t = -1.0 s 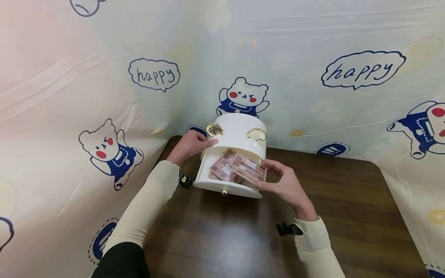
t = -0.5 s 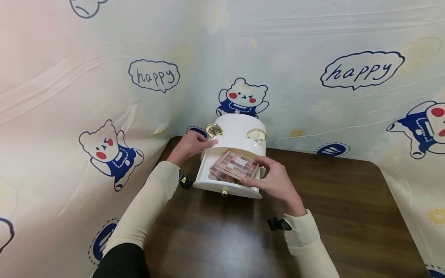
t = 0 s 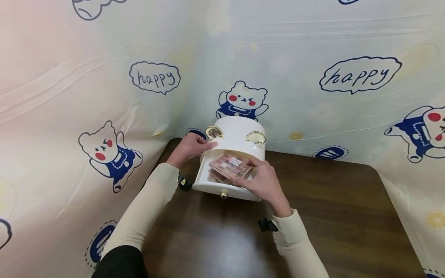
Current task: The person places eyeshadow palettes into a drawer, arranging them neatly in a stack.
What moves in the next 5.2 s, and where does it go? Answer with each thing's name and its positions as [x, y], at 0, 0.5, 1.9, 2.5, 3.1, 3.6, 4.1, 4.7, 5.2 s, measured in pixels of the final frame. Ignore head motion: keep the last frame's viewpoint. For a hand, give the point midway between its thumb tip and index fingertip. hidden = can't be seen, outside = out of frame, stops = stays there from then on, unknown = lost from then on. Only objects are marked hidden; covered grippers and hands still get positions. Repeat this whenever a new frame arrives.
right hand: [231, 168] [228, 167] [242, 182] [226, 199] [220, 203] [219, 197] [218, 196] [218, 192] [218, 188]

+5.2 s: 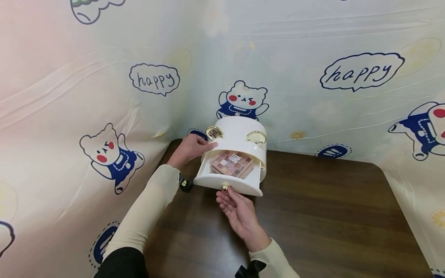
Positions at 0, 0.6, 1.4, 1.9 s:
white drawer with gold knob: [227, 183] [229, 174] [232, 162] [233, 160]
right hand: [218, 189] [221, 178] [224, 165] [225, 162]

